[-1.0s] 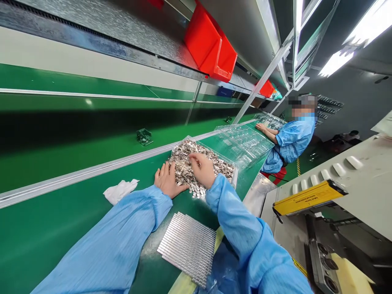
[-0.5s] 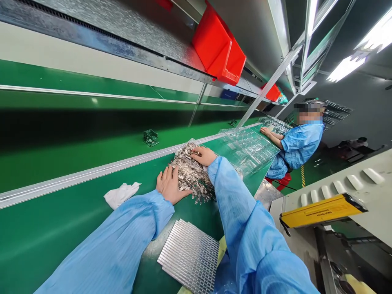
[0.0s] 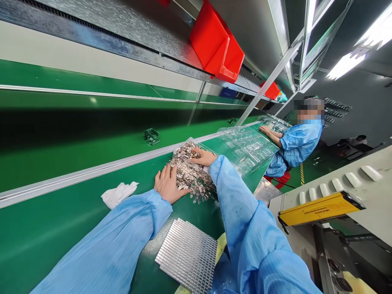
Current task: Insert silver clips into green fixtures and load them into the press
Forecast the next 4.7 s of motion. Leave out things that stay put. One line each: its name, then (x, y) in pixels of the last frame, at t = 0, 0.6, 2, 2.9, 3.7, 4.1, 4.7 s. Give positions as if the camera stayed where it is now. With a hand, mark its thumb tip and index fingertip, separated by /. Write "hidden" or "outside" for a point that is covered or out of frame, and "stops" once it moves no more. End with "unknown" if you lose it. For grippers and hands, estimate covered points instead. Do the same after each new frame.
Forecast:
pile of silver clips: (191, 170) (192, 169) (202, 168) (196, 168) (194, 169) stops
left hand: (190, 189)/(176, 166) (190, 189)/(176, 166) (182, 187)/(174, 163) (189, 189)/(178, 167) stops
right hand: (189, 162)/(190, 152) (194, 156)/(194, 153) (179, 172)/(178, 167) (215, 160)/(216, 158) (202, 161)/(205, 155) (203, 160)/(208, 156) (201, 155)/(204, 152)

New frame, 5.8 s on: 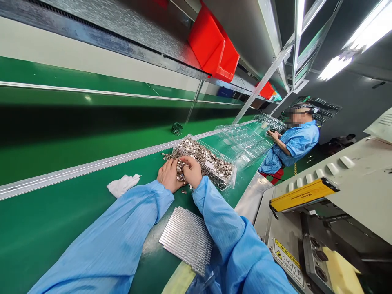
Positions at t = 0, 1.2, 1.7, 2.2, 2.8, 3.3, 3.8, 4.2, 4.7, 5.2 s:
pile of silver clips: (199, 161) (199, 162) (203, 163) (204, 164) (199, 170) (185, 171) (184, 169) (185, 170) (190, 170) (189, 169)
left hand: (183, 180)/(176, 160) (172, 155)/(174, 154) (173, 162)/(173, 159) (170, 160)/(169, 157) (165, 201)/(166, 190) (140, 286)/(149, 264) (140, 276)/(147, 258) (147, 283)/(149, 264) outside/(158, 272) outside/(158, 275)
right hand: (186, 167)/(180, 160) (173, 197)/(174, 179) (178, 186)/(179, 177) (191, 172)/(187, 172) (202, 176)/(195, 173) (196, 166)/(190, 163) (195, 164)/(190, 163) (197, 160)/(196, 161) (208, 164)/(204, 161) (212, 159)/(207, 154)

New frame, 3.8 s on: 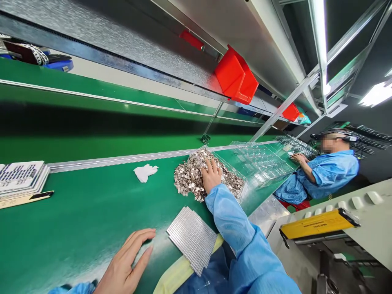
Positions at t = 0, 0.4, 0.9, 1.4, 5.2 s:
pile of silver clips: (196, 175) (197, 175) (201, 176) (200, 175) (205, 176)
left hand: (150, 251)/(157, 239) (155, 257)/(158, 243) (159, 274)/(163, 256) (159, 274)/(163, 257) (155, 242)/(150, 231)
right hand: (207, 173)/(203, 172) (209, 169)/(208, 170) (218, 175)/(215, 172) (223, 171)/(219, 166) (146, 230)/(149, 227)

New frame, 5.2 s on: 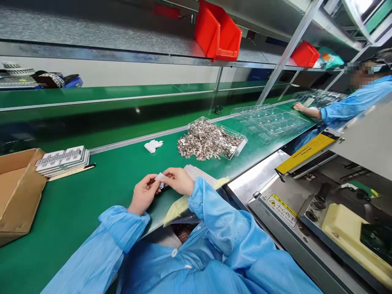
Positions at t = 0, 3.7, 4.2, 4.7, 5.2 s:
small white paper slip: (161, 178) (209, 126) stops
green plastic fixture: hidden hidden (145, 178) (151, 176) (155, 176)
right hand: (159, 179)/(161, 177) (197, 133)/(197, 136) (183, 156)/(184, 156) (185, 157)/(185, 158) (182, 159)/(182, 158)

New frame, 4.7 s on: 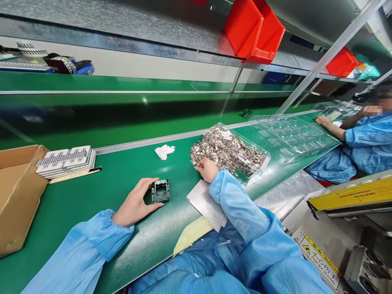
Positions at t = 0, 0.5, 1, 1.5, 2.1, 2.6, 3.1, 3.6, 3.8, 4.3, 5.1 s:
green plastic fixture: (160, 191) (167, 194) (166, 198) (175, 207) (175, 211) (175, 215) (184, 224) (211, 213) (222, 195) (222, 196) (225, 203)
small silver clip: (196, 167) (193, 170) (191, 187) (179, 212) (175, 213) (176, 216) hidden hidden hidden hidden hidden
left hand: (162, 202)/(159, 180) (175, 204)/(162, 191) (172, 209)/(163, 190) (175, 218)/(172, 197) (174, 214)/(172, 200) (176, 216)/(172, 204) (187, 225)/(182, 212) (216, 221)/(210, 207) (226, 206)/(219, 192) (227, 203)/(219, 190) (222, 207)/(220, 194)
right hand: (197, 168)/(198, 169) (195, 170)/(194, 169) (192, 185)/(189, 185) (182, 213)/(183, 199) (181, 213)/(184, 205) (179, 217)/(186, 212) (188, 225)/(200, 225) (229, 234)/(223, 237) (224, 225)/(218, 235) (219, 227)/(215, 239) (228, 206)/(228, 208)

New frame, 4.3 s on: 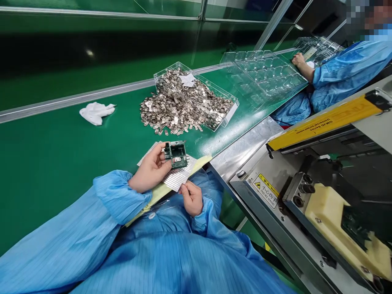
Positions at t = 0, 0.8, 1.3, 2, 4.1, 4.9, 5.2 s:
green plastic fixture: (176, 154) (177, 161) (178, 165) hidden outside hidden hidden
green plastic fixture: (355, 222) (355, 222) (355, 222) (355, 222) (141, 114) (31, 44) (11, 35)
left hand: (180, 162)/(175, 148) (176, 167)/(176, 152) (177, 170)/(177, 154) (360, 242)/(356, 202) (148, 134)/(143, 102) (83, 77)/(52, 60) (49, 68)/(33, 60)
right hand: (181, 184)/(179, 195) (182, 164)/(182, 167) (180, 163)/(188, 168) outside (253, 194)/(247, 187) (176, 130)/(180, 135) (176, 129)/(183, 134)

